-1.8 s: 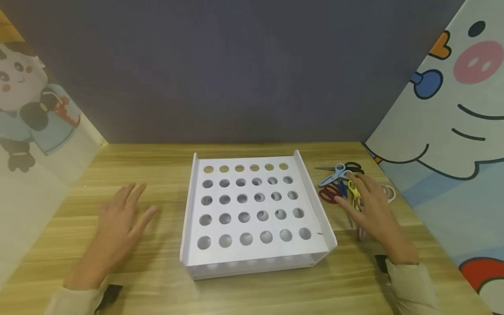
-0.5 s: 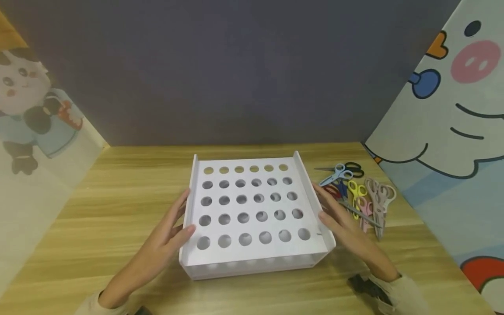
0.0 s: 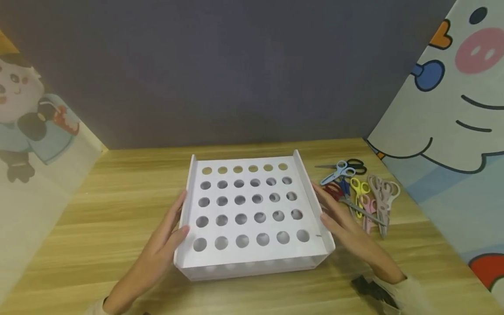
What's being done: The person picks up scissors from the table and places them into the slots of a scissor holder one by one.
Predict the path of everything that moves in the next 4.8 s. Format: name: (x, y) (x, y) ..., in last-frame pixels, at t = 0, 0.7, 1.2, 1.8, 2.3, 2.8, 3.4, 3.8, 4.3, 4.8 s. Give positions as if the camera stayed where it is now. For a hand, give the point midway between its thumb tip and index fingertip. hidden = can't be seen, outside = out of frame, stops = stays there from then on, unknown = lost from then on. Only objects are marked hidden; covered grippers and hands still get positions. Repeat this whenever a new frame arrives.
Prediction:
red-handled scissors: (341, 199) (341, 199) (341, 199) (322, 188) (322, 182) (330, 170) (333, 161) (332, 157) (329, 149) (324, 140)
right hand: (319, 200) (322, 202) (337, 195) (324, 192) (319, 187) (333, 162) (341, 151) (342, 148) (339, 140) (336, 128)

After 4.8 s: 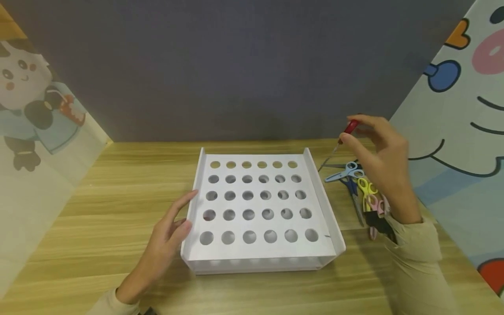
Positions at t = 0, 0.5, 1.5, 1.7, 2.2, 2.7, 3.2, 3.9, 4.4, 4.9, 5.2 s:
red-handled scissors: (341, 140) (344, 127) (300, 152) (299, 152) (292, 151) stops
right hand: (351, 128) (350, 116) (299, 151) (297, 153) (309, 147) (330, 144) (345, 153) (357, 163) (354, 173) stops

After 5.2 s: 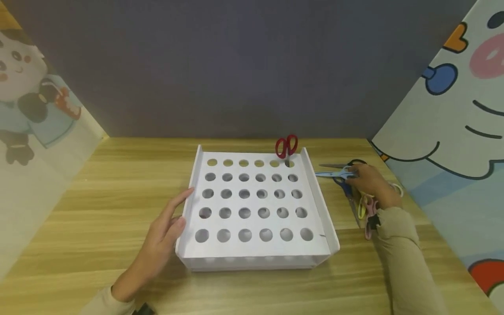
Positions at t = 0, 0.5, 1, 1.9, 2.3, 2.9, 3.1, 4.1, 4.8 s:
light blue scissors: (339, 174) (339, 169) (340, 160) (340, 166) (339, 161) (343, 150) (338, 145) (276, 143) (258, 159)
right hand: (351, 175) (348, 170) (349, 157) (350, 151) (353, 141) (359, 138) (359, 132) (295, 129) (266, 157)

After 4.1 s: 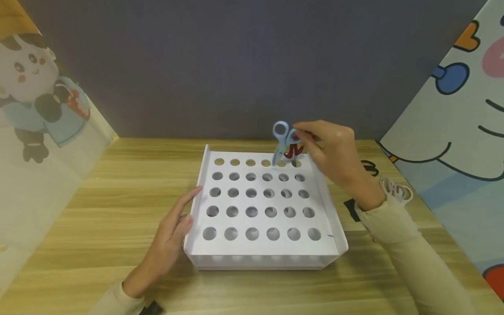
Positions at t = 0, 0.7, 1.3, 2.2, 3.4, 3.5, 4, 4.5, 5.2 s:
light blue scissors: (282, 143) (265, 158) stops
dark blue-handled scissors: (354, 190) (354, 190) (354, 190) (354, 190) (354, 192) (354, 193) (353, 192) (352, 189) (354, 178)
right hand: (302, 130) (273, 157) (285, 163) (339, 149) (349, 179) (349, 180) (349, 179) (355, 171) (354, 163)

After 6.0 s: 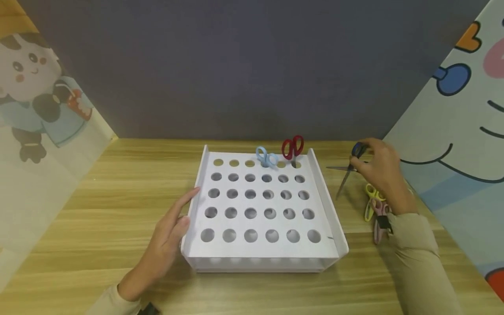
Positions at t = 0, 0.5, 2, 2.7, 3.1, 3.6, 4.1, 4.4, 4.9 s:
dark blue-handled scissors: (352, 163) (351, 154) (321, 133) (259, 125) (235, 137) (233, 150) (235, 152) (234, 153) (231, 151)
right hand: (361, 151) (361, 140) (322, 123) (253, 126) (230, 136) (229, 151) (228, 156) (229, 157) (243, 150)

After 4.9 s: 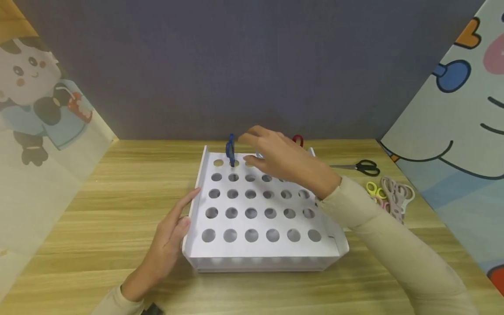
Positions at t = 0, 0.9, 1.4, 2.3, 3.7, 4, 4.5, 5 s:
pink scissors: (383, 206) (383, 206) (383, 206) (380, 216) (378, 206) (378, 202) (371, 196) (379, 193)
right hand: (243, 151) (325, 153) (373, 170) (384, 207) (387, 190) (388, 189) (381, 185) (388, 180)

